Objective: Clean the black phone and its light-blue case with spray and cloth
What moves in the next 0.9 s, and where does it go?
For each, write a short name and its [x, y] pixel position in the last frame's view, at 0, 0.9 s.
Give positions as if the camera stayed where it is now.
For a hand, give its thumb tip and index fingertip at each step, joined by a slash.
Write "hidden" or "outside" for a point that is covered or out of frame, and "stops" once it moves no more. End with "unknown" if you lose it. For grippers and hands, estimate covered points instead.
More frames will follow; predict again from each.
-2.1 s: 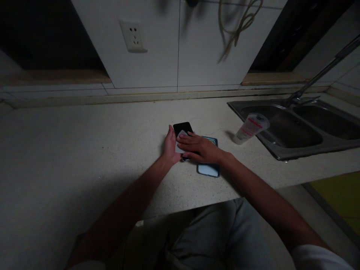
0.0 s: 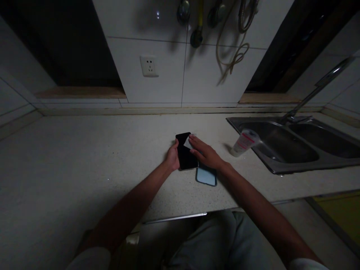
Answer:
phone with black screen and white back: [186, 152] [193, 160]
left hand: [178, 139]/[190, 139] [185, 140]/[198, 143]
right hand: [192, 152]/[187, 139] [189, 155]/[181, 149]

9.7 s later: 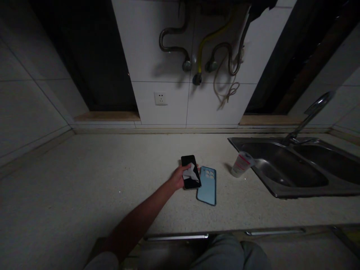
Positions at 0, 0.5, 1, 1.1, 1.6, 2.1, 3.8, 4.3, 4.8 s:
small white cleaning cloth: [190, 173] [191, 172] [190, 171] [186, 169] [191, 157] [181, 174] [197, 156] [194, 161] [190, 162]
left hand: [192, 165]/[195, 164] [193, 165]/[196, 164] [189, 161]/[195, 164] [184, 157]/[191, 160] [181, 154]/[195, 156] [176, 154]/[192, 158] unknown

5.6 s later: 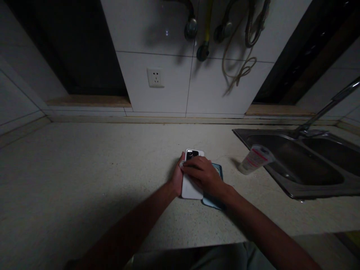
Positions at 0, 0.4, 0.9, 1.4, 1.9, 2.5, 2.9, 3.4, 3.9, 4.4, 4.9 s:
phone with black screen and white back: [193, 175] [192, 174] [192, 174] [193, 173] [193, 176] [191, 171] [185, 164] [182, 165] [181, 165] [190, 171] [193, 183]
small white cleaning cloth: [183, 165] [198, 151] [197, 151] [198, 151] [197, 152] [196, 155] [177, 182] [182, 181] [198, 174] [195, 167] [206, 166]
left hand: [187, 153]/[204, 162] [185, 152]/[202, 159] [185, 152]/[204, 160] [185, 152]/[202, 160] [187, 154]/[205, 163] [181, 152]/[198, 159] [174, 150]/[191, 148] [170, 151]/[185, 150] [169, 151]/[182, 150] [182, 149]/[193, 155] [198, 163]/[199, 160]
right hand: [188, 171]/[180, 169] [203, 157]/[196, 153] [201, 159]/[193, 156] [203, 159]/[195, 155] [201, 157]/[195, 154] [197, 164]/[193, 162] [182, 189]/[177, 188] [185, 189]/[183, 189] [199, 174]/[196, 174] [199, 168]/[192, 163] [206, 158]/[201, 154]

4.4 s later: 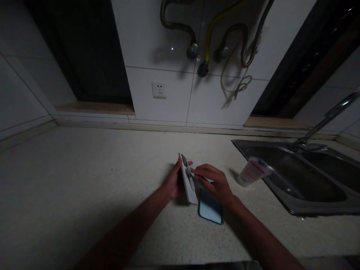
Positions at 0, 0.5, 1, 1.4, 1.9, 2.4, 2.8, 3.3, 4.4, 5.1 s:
phone with black screen and white back: [188, 180] [190, 193] [186, 184] [190, 186] [191, 188] [191, 189] [191, 189] [184, 178] stops
small white cleaning cloth: [192, 176] [203, 176] [196, 190] [198, 181] [199, 161] [184, 171] [187, 169] [185, 186] [178, 185] [180, 176]
left hand: [181, 157]/[192, 164] [196, 173]/[198, 170] [191, 165]/[188, 166] [189, 164]/[192, 170] [180, 157]/[197, 167] [181, 159]/[192, 167] [183, 159]/[193, 165] [174, 155]/[187, 156] [171, 153]/[181, 158] [166, 154]/[185, 158]
right hand: [196, 178]/[190, 173] [204, 168]/[199, 164] [198, 184]/[190, 183] [200, 175]/[193, 173] [205, 166]/[200, 161] [186, 191]/[178, 185] [193, 179]/[187, 173] [192, 197]/[185, 196] [186, 203]/[177, 191] [186, 193]/[179, 178]

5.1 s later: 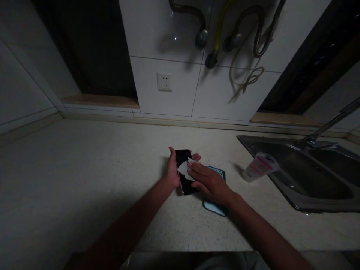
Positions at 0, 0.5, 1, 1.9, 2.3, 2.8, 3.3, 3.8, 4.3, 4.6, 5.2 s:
phone with black screen and white back: [187, 172] [190, 177] [184, 169] [201, 160] [195, 164] [198, 178] [197, 179] [195, 176] [190, 169] [193, 174] [192, 173]
small white cleaning cloth: [186, 170] [184, 173] [191, 172] [207, 157] [197, 162] [204, 152] [208, 158] [200, 157] [183, 178] [191, 163] [188, 173]
left hand: [171, 148]/[190, 152] [177, 151]/[196, 153] [169, 150]/[186, 150] [186, 151]/[190, 151] [195, 158]/[191, 150] [199, 162]/[208, 177] [196, 160]/[213, 176] [191, 155]/[209, 169] [182, 149]/[201, 155] [187, 153]/[204, 161] [181, 153]/[203, 160]
right hand: [192, 186]/[185, 171] [187, 200]/[179, 176] [197, 181]/[190, 172] [206, 162]/[206, 153] [200, 169]/[198, 154] [204, 166]/[205, 148] [211, 160]/[203, 152] [204, 168]/[198, 155] [190, 190]/[181, 177] [194, 176]/[189, 161] [190, 190]/[182, 176]

